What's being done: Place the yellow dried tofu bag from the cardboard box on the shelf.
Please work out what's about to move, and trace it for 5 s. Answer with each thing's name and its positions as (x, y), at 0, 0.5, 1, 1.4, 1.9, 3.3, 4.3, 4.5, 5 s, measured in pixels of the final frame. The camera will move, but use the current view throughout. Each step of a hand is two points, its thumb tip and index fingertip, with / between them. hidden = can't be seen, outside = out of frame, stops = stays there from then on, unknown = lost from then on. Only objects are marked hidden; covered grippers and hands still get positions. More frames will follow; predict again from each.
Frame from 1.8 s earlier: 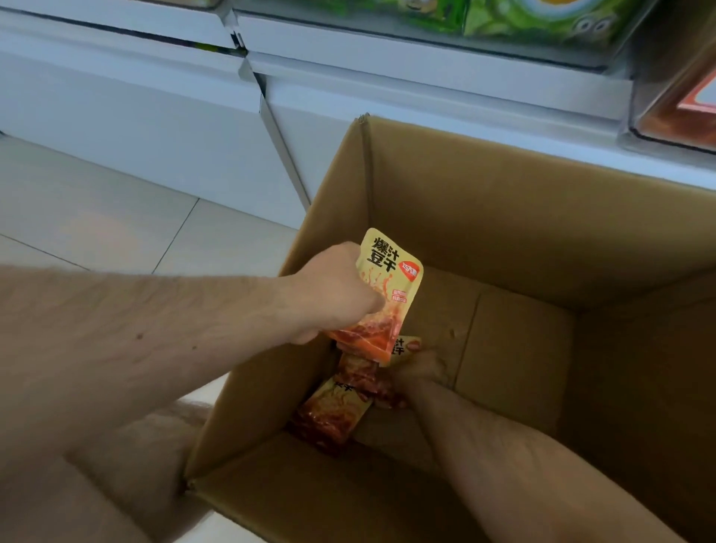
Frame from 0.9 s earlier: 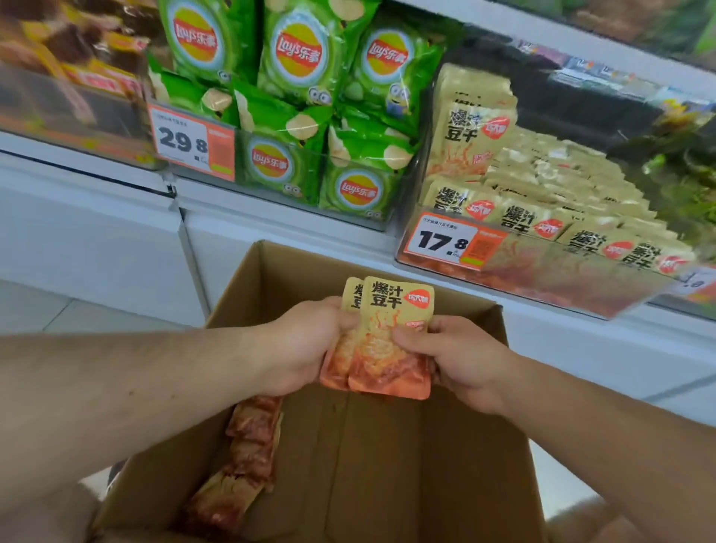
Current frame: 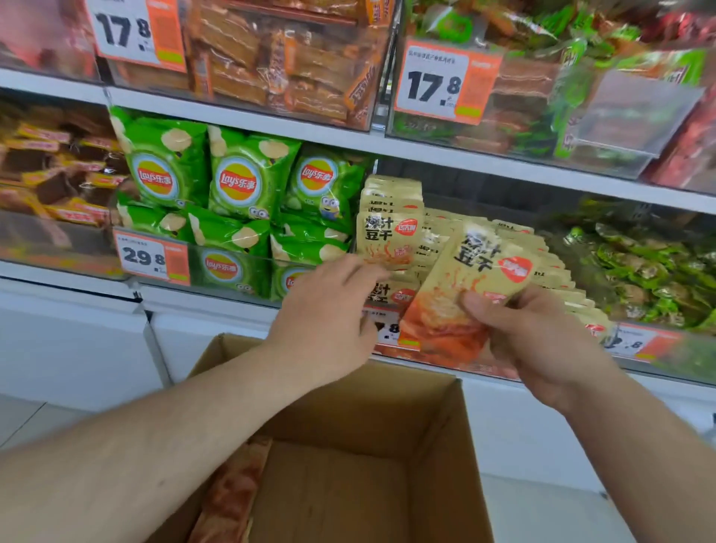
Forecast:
yellow dried tofu bags: (464, 291) (492, 268) (418, 220) (407, 216) (415, 218) (391, 248) hidden hidden hidden
yellow dried tofu bags: hidden hidden hidden hidden hidden hidden outside outside (198, 497)
left hand: (372, 317)/(384, 270) (357, 328)/(384, 283) (365, 323)/(389, 285) (364, 326)/(386, 289) (364, 317)/(383, 288) (352, 332)/(373, 295) (228, 489)/(238, 482) (231, 494)/(234, 485) (198, 483)/(213, 426)
right hand: (457, 304)/(449, 301) (482, 281)/(489, 272) (415, 240)/(418, 209) (408, 232)/(411, 202) (414, 233)/(419, 202) (385, 263)/(418, 251) outside outside (235, 540)/outside

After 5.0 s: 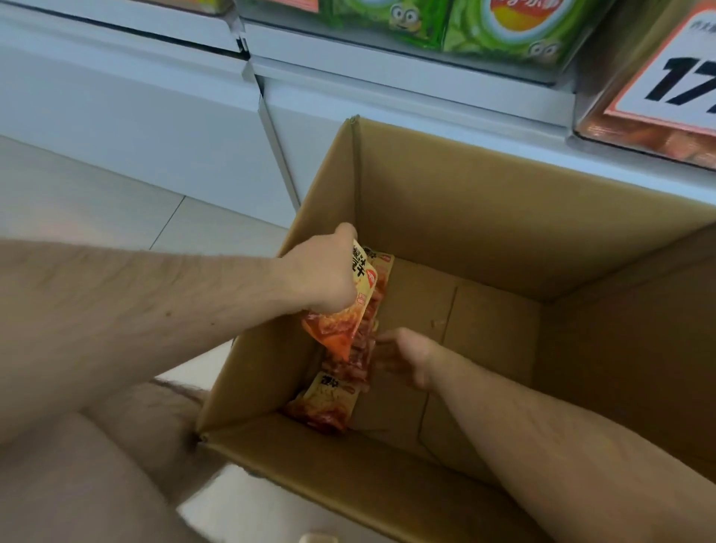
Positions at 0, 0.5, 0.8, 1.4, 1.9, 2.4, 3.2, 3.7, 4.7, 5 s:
yellow dried tofu bags: (345, 302) (346, 304) (349, 302) (428, 279) (556, 259) outside hidden hidden outside outside
left hand: (344, 289)/(352, 234) (345, 293)/(354, 237) (348, 295)/(359, 235) (412, 274)/(428, 203) (534, 265)/(561, 118) outside unknown
right hand: (372, 339)/(366, 346) (345, 362)/(355, 366) (356, 355)/(370, 366) (523, 316)/(511, 311) (523, 324)/(529, 308) outside unknown

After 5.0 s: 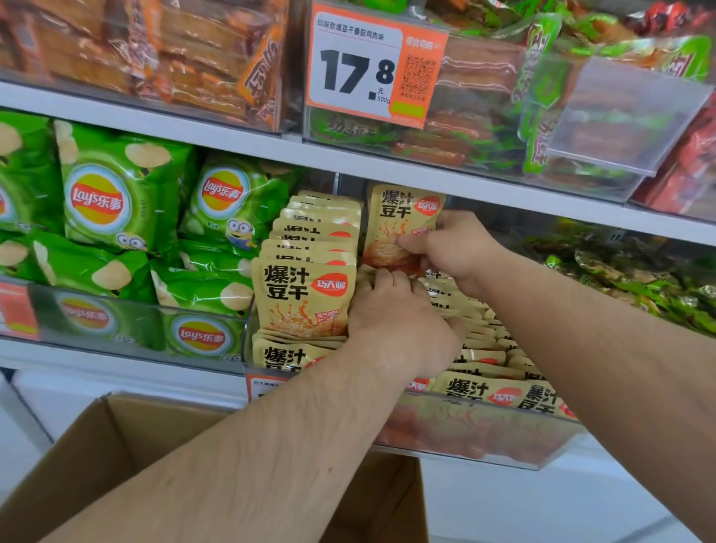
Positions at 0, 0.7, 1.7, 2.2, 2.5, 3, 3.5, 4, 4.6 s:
left hand: (453, 310)/(410, 274) (453, 312)/(411, 276) (343, 478)/(328, 453) outside outside outside outside outside outside
right hand: (399, 244)/(401, 234) (393, 259)/(393, 247) (355, 371)/(352, 385) outside unknown

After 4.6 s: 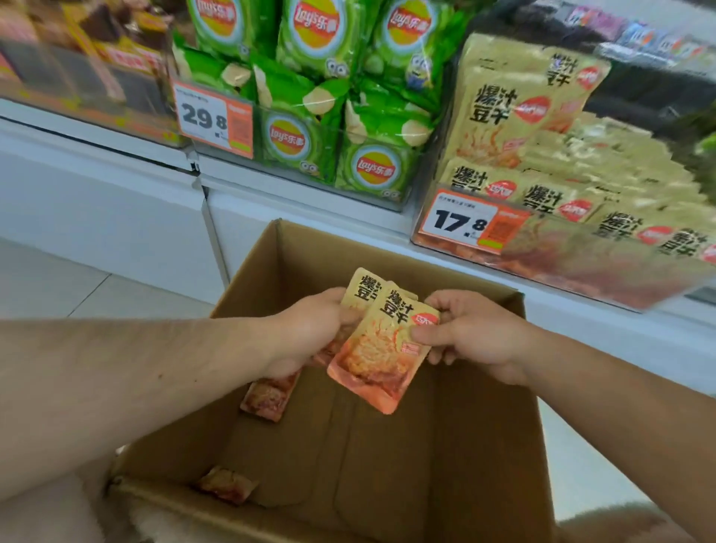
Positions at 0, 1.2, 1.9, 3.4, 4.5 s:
yellow dried tofu bags: (378, 343) (598, 243) outside (567, 90) (572, 96)
left hand: (360, 315)/(375, 310) (590, 239)/(598, 213) (630, 234)/(596, 132) (618, 239)/(589, 153) (455, 291)/(459, 268)
right hand: (408, 336)/(414, 327) (582, 241)/(557, 240) outside (554, 113)/(558, 107) (521, 188)/(526, 194)

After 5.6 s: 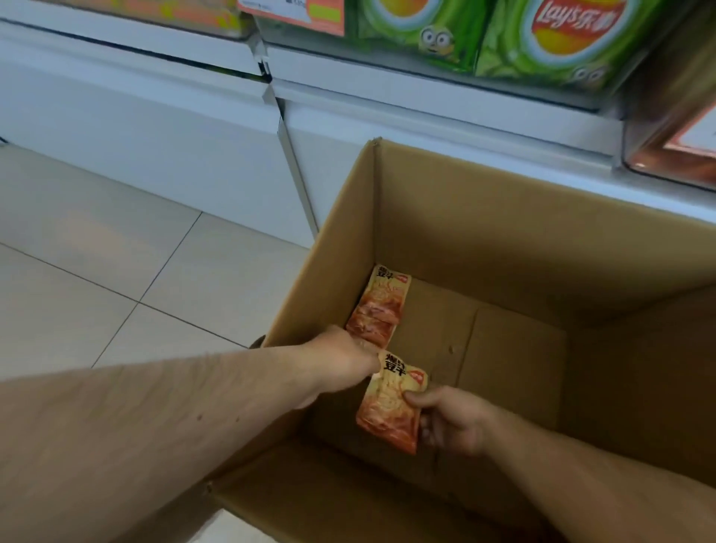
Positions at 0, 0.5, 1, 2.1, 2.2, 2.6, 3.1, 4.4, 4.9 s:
yellow dried tofu bags: (393, 401) (351, 378) (355, 370) (611, 317) (636, 303) (641, 291) (629, 293) outside outside
left hand: (382, 357)/(366, 351) (354, 353)/(353, 349) (351, 351)/(335, 341) (591, 313)/(601, 312) (583, 303)/(593, 296) (587, 303)/(608, 278) (598, 209)/(652, 244) outside unknown
right hand: (396, 401)/(386, 399) (409, 321)/(401, 329) (393, 320)/(391, 323) (700, 322)/outside outside outside (691, 351)/(697, 375) outside outside

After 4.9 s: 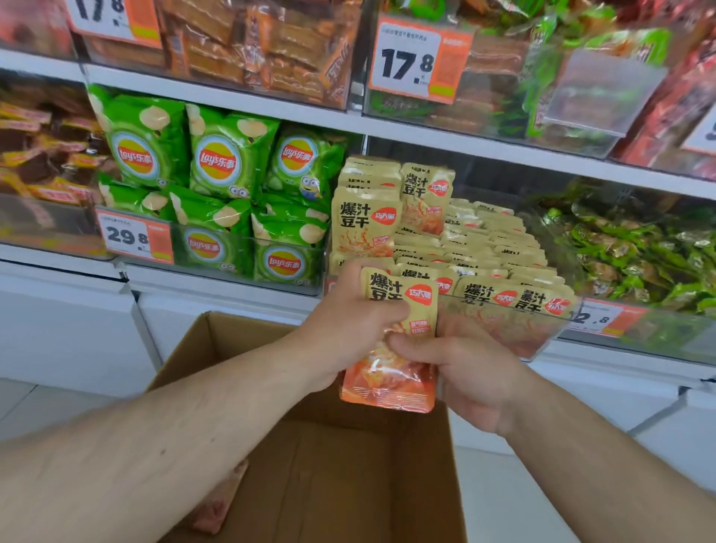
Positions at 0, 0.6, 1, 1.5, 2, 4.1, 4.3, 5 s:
yellow dried tofu bags: (394, 339) (535, 204) (487, 180) (441, 191) (430, 200) hidden hidden (423, 216)
yellow dried tofu bags: hidden hidden hidden hidden hidden hidden (209, 500) (342, 384)
left hand: (407, 306)/(392, 266) (466, 315)/(452, 234) (443, 305)/(440, 236) (443, 302)/(444, 236) (443, 302)/(443, 241) (224, 418)/(234, 405) (221, 423)/(228, 411) (303, 389)/(323, 380)
right hand: (387, 345)/(373, 318) (514, 217)/(513, 194) (471, 204)/(471, 173) (437, 217)/(435, 184) (421, 230)/(424, 201) unknown

